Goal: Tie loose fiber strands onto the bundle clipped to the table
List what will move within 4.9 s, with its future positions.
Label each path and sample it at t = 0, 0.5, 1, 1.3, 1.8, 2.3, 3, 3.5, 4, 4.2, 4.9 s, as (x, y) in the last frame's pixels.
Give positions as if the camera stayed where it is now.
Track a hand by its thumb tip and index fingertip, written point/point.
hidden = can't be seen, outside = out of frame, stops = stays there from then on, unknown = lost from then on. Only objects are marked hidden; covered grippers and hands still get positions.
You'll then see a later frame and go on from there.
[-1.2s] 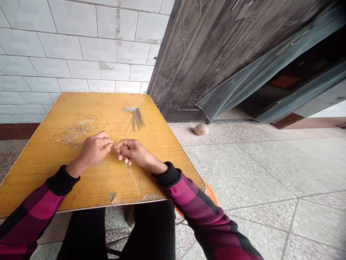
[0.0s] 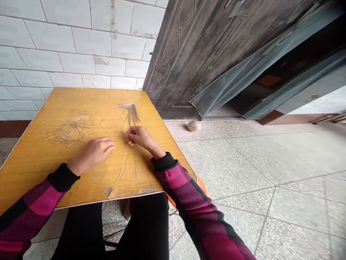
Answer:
thin pale fiber strand: (124, 160) (127, 158) (131, 160) (128, 158) (134, 159) (133, 159) (133, 159) (133, 159) (133, 159) (133, 159) hidden
thin pale fiber strand: hidden hidden hidden hidden hidden hidden hidden hidden hidden (75, 134) (84, 120)
left hand: (112, 147)/(113, 149) (119, 160)/(117, 166) (120, 152)/(127, 152) (122, 149)/(131, 148) (130, 148)/(136, 144) (123, 167)/(125, 159) (48, 138)/(56, 137) unknown
right hand: (127, 136)/(128, 136) (140, 138)/(138, 141) (136, 138)/(134, 141) (138, 137)/(134, 139) (136, 137)/(132, 138) (129, 138)/(130, 137) (131, 133)/(130, 135) stops

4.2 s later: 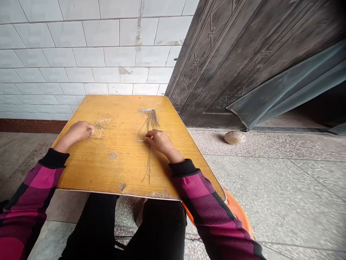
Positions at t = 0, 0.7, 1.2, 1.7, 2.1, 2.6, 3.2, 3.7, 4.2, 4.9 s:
thin pale fiber strand: (99, 133) (107, 121) (118, 131) (138, 138) (133, 141) (125, 147) (127, 154) (126, 141) (126, 140) (122, 133)
left hand: (91, 134)/(90, 137) (102, 121)/(101, 123) (118, 135)/(119, 138) (100, 127)/(99, 128) (95, 130)/(94, 132) (119, 135)/(123, 149) (129, 149)/(124, 159) (122, 137)/(122, 142) (120, 139)/(120, 145) (108, 130)/(105, 136)
right hand: (147, 138)/(146, 139) (147, 135)/(146, 136) (130, 139)/(129, 134) (146, 124)/(142, 127) (143, 127)/(140, 126) (128, 145)/(125, 154) (124, 154)/(122, 160) (126, 147)/(125, 139) (135, 142)/(132, 141) (143, 136)/(142, 140)

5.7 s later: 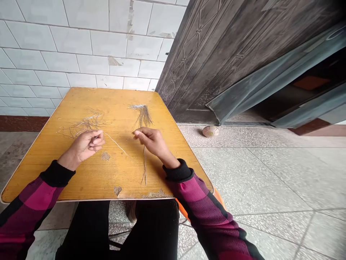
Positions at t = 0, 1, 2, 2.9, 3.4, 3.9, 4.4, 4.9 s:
thin pale fiber strand: (111, 139) (131, 159) (144, 158) hidden hidden hidden hidden hidden
left hand: (103, 133)/(97, 138) (113, 142)/(114, 145) (115, 144)/(118, 145) (76, 133)/(82, 134) (72, 123)/(75, 122) (81, 123)/(83, 125) (94, 128)/(95, 130) (86, 119)/(88, 121)
right hand: (134, 132)/(134, 139) (124, 142)/(126, 142) (139, 139)/(139, 140) (141, 134)/(139, 136) (139, 136)/(137, 138) (138, 138)/(136, 139) stops

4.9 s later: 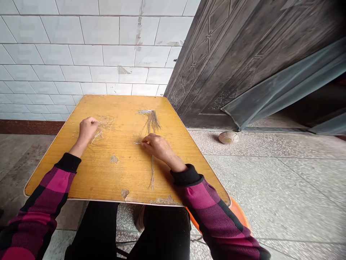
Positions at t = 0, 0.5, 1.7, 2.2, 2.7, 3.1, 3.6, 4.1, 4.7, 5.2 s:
thin pale fiber strand: (97, 134) (95, 118) (126, 134) (132, 140) (132, 140) (129, 143) (128, 142) (126, 143) (129, 159) (130, 156)
left hand: (97, 124)/(99, 125) (86, 117)/(86, 118) (123, 139)/(121, 140) (123, 138)/(126, 139) (121, 137)/(120, 138) (123, 141)/(121, 142) (122, 142)/(121, 144) (111, 137)/(109, 138) (102, 132)/(95, 132) (125, 145)/(120, 150)
right hand: (144, 143)/(143, 144) (143, 144)/(142, 145) (138, 147)/(130, 146) (139, 141)/(138, 138) (143, 134)/(143, 130) (138, 143)/(130, 144) (138, 145)/(133, 144) (138, 151)/(140, 156) (135, 174)/(142, 177) (129, 152)/(128, 153)

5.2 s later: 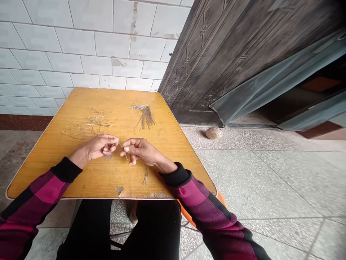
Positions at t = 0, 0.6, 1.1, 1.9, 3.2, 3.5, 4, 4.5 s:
thin pale fiber strand: (124, 152) (134, 171) (129, 162) (132, 144) (142, 158) (141, 164) (137, 156) (146, 162)
left hand: (119, 141)/(114, 146) (118, 143)/(120, 148) (117, 139)/(119, 136) (129, 154)/(128, 160) (146, 183)/(143, 191) (154, 215)/(157, 223) (127, 169)/(126, 174) (140, 182)/(140, 172)
right hand: (124, 148)/(123, 148) (122, 151)/(122, 151) (124, 144)/(124, 146) (136, 130)/(137, 130) (138, 134)/(140, 138) (141, 133)/(143, 136) (140, 132)/(142, 135) (139, 137)/(140, 140)

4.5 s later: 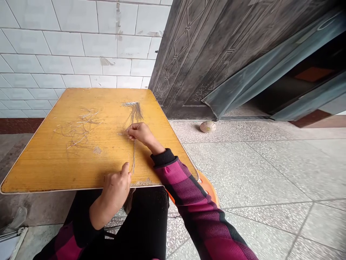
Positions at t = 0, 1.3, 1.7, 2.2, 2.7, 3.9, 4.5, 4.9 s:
thin pale fiber strand: hidden hidden hidden hidden (71, 101) (115, 133) (114, 127) (113, 130)
left hand: (127, 172)/(127, 164) (88, 132)/(88, 135) (89, 123)/(90, 126) (92, 124)/(93, 126) (72, 103)/(72, 104) (109, 133)/(113, 132) (107, 126)/(104, 127) (110, 128)/(107, 132)
right hand: (127, 131)/(128, 134) (133, 128)/(131, 130) (133, 129)/(131, 130) (132, 130)/(129, 131) (130, 131)/(129, 132) (120, 132)/(121, 134) (121, 130)/(121, 131) (120, 134)/(114, 132)

